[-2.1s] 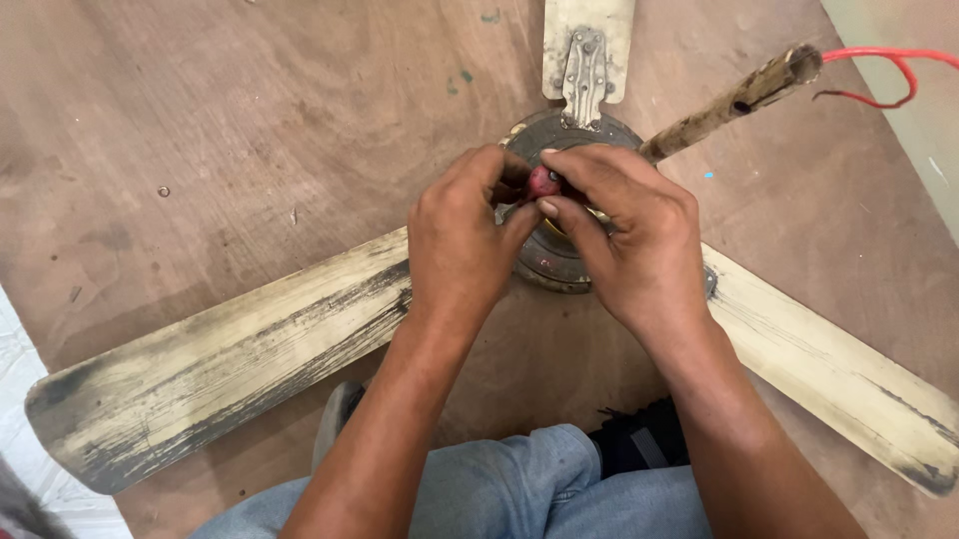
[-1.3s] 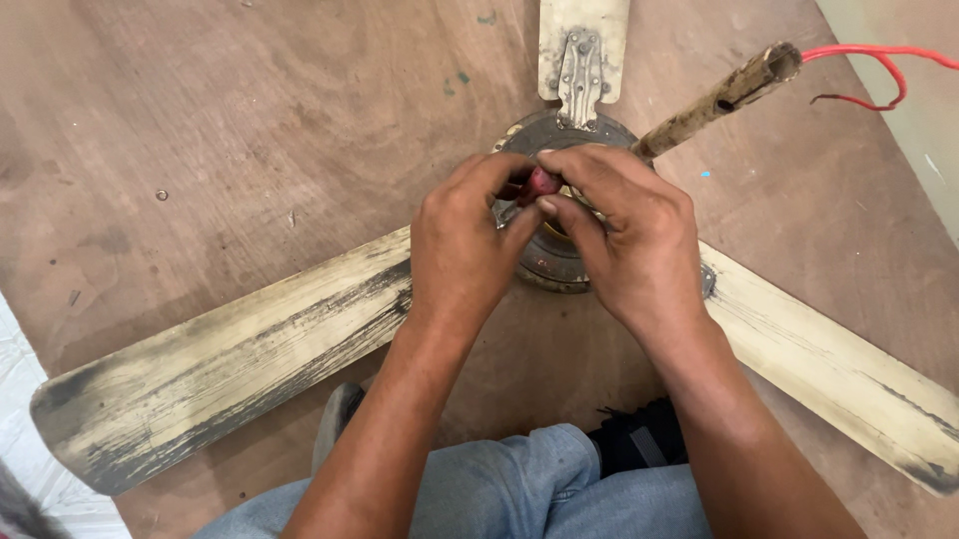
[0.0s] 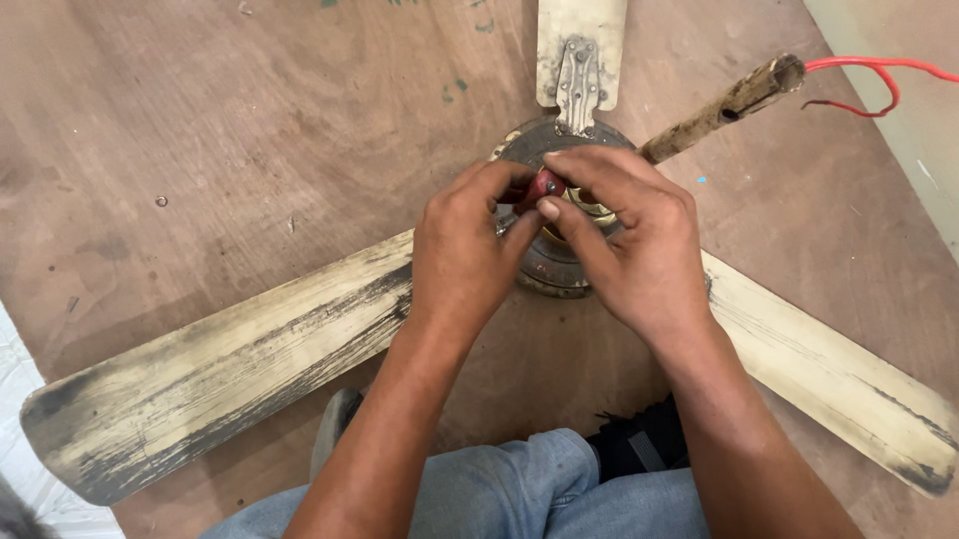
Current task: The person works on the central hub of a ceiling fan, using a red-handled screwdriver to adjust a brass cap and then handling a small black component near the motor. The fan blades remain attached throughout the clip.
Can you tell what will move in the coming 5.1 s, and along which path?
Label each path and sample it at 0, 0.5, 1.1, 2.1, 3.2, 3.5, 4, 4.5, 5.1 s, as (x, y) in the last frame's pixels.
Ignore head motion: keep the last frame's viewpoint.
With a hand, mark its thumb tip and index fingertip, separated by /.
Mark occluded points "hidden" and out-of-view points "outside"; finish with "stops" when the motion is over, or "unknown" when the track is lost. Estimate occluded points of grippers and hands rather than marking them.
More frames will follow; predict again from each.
right hand: (548, 204)/(551, 157) (548, 202)/(553, 161) (544, 203)/(562, 168) (536, 211)/(555, 173) (535, 211)/(557, 176) (546, 206)/(558, 168) (548, 207)/(558, 169) (542, 210)/(551, 169) (538, 215)/(544, 175)

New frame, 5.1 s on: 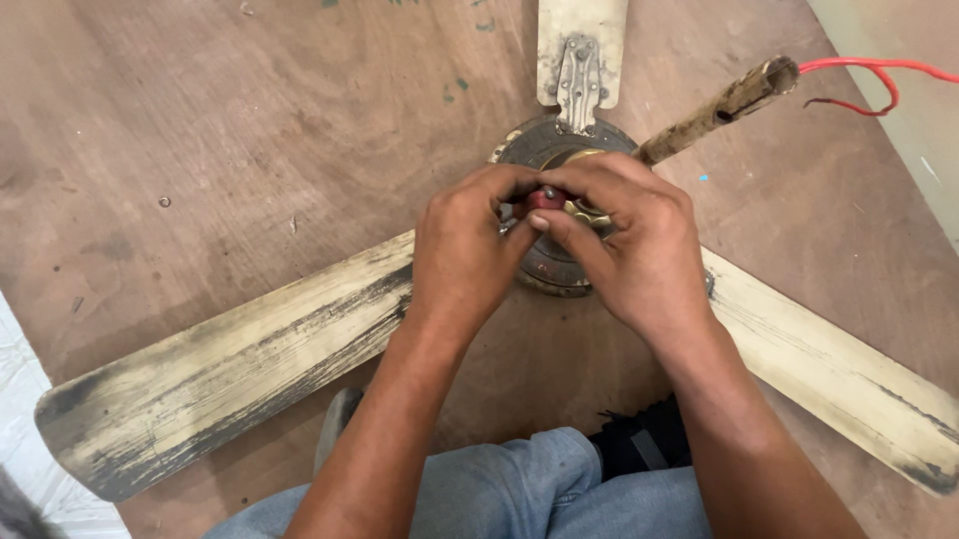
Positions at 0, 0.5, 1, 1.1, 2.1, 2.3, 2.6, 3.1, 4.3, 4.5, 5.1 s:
left hand: (543, 215)/(538, 180) (543, 216)/(530, 182) (546, 214)/(528, 192) (542, 213)/(528, 187) (544, 217)/(532, 175) (541, 212)/(535, 178) (540, 219)/(529, 177) (542, 217)/(536, 183) (539, 218)/(526, 188) (535, 229)/(538, 166) (534, 214)/(513, 183)
right hand: (539, 216)/(544, 177) (531, 225)/(531, 179) (531, 216)/(562, 183) (535, 221)/(554, 172) (542, 211)/(560, 178) (543, 213)/(548, 166) (537, 217)/(561, 190) (538, 217)/(546, 177) (543, 220)/(537, 173) (548, 215)/(540, 172) (549, 220)/(529, 175)

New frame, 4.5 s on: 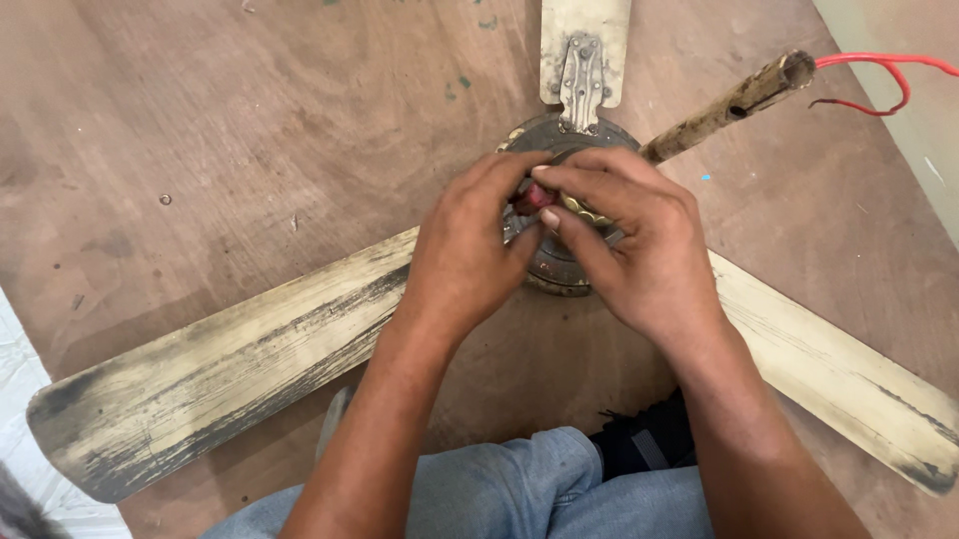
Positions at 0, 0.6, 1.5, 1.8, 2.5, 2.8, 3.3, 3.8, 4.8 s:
left hand: (537, 225)/(540, 162) (536, 210)/(515, 179) (537, 223)/(531, 187) (542, 225)/(529, 175) (535, 219)/(520, 194) (536, 228)/(515, 184) (536, 220)/(510, 187) (546, 209)/(535, 174) (540, 224)/(523, 190)
right hand: (551, 212)/(543, 168) (552, 217)/(531, 171) (544, 223)/(528, 180) (550, 214)/(535, 160) (547, 227)/(519, 180) (540, 220)/(524, 170) (545, 218)/(524, 167) (551, 209)/(545, 147) (539, 224)/(528, 169)

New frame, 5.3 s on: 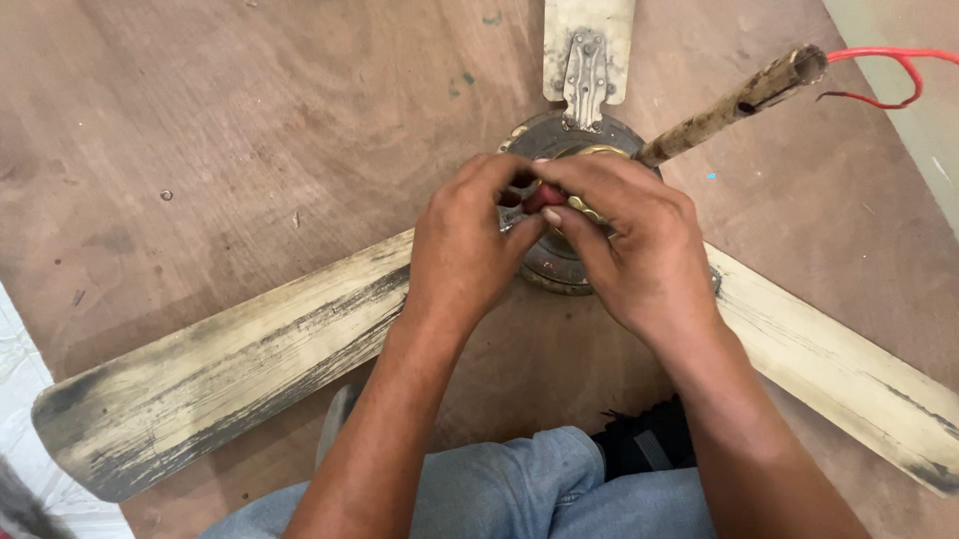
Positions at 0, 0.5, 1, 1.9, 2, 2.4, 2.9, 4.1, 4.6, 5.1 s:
left hand: (546, 218)/(530, 177) (548, 220)/(535, 181) (549, 220)/(539, 179) (549, 214)/(540, 178) (552, 209)/(549, 172) (550, 212)/(546, 169) (545, 211)/(546, 170) stops
right hand: (555, 213)/(539, 161) (553, 211)/(554, 158) (554, 209)/(570, 163) (553, 209)/(569, 168) (558, 208)/(561, 156) (553, 215)/(571, 159) (551, 210)/(558, 164) (549, 214)/(565, 176) (546, 226)/(562, 168) (548, 223)/(550, 165)

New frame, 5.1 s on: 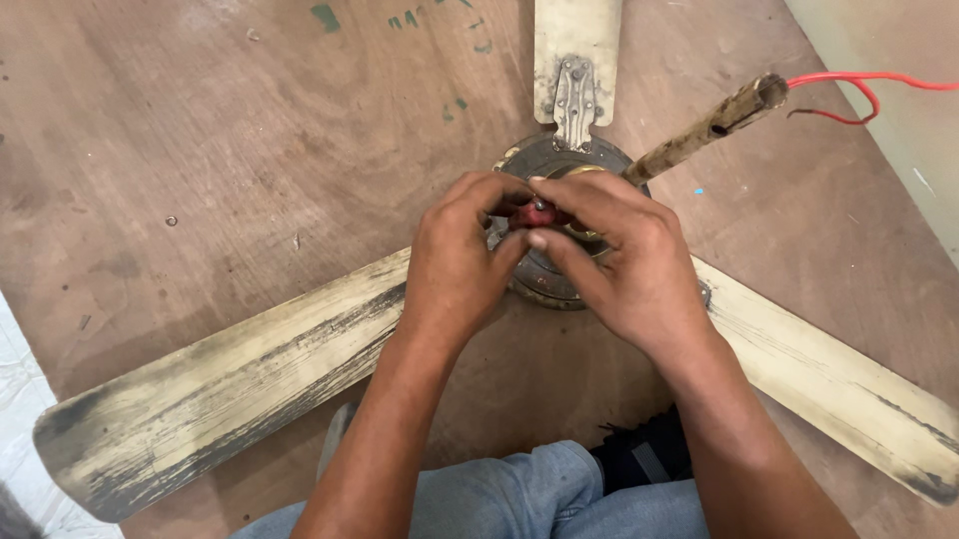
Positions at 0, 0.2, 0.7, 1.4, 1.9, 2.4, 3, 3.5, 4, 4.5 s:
right hand: (536, 239)/(536, 184) (540, 235)/(546, 193) (535, 234)/(544, 197) (529, 237)/(563, 209) (535, 234)/(557, 203) (532, 232)/(557, 202) (538, 236)/(542, 190) (539, 232)/(539, 189) (530, 240)/(517, 193) (539, 226)/(529, 182)

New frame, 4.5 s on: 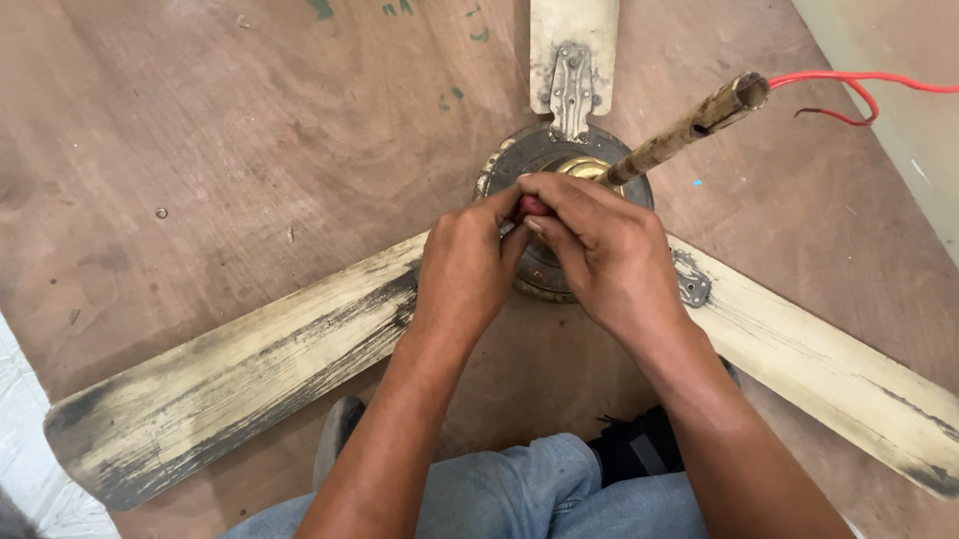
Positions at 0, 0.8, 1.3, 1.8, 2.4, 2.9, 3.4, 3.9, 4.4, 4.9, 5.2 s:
red-handled screwdriver: (532, 207) (528, 210) (533, 207) (752, 401) (838, 527) hidden hidden hidden hidden hidden hidden
small black metal bracket with bolts: hidden hidden hidden hidden (774, 462) (819, 479) (911, 439) (595, 406) (563, 365) (586, 367) (591, 366)
left hand: (531, 224)/(528, 192) (525, 226)/(523, 189) (524, 227)/(526, 196) (523, 318)/(507, 248) (433, 383)/(407, 326) (472, 376)/(447, 316) (560, 391)/(541, 337) (592, 394)/(592, 368) (557, 354)/(553, 328) (575, 390)/(568, 324) (584, 392)/(574, 329)
right hand: (540, 219)/(530, 174) (530, 223)/(526, 178) (537, 220)/(535, 177) (752, 414)/(826, 382) (853, 485)/(870, 471) (800, 464)/(830, 460) (901, 426)/(916, 411) (596, 430)/(629, 400) (588, 412)/(587, 379) (612, 386)/(597, 365) (614, 388)/(596, 373)

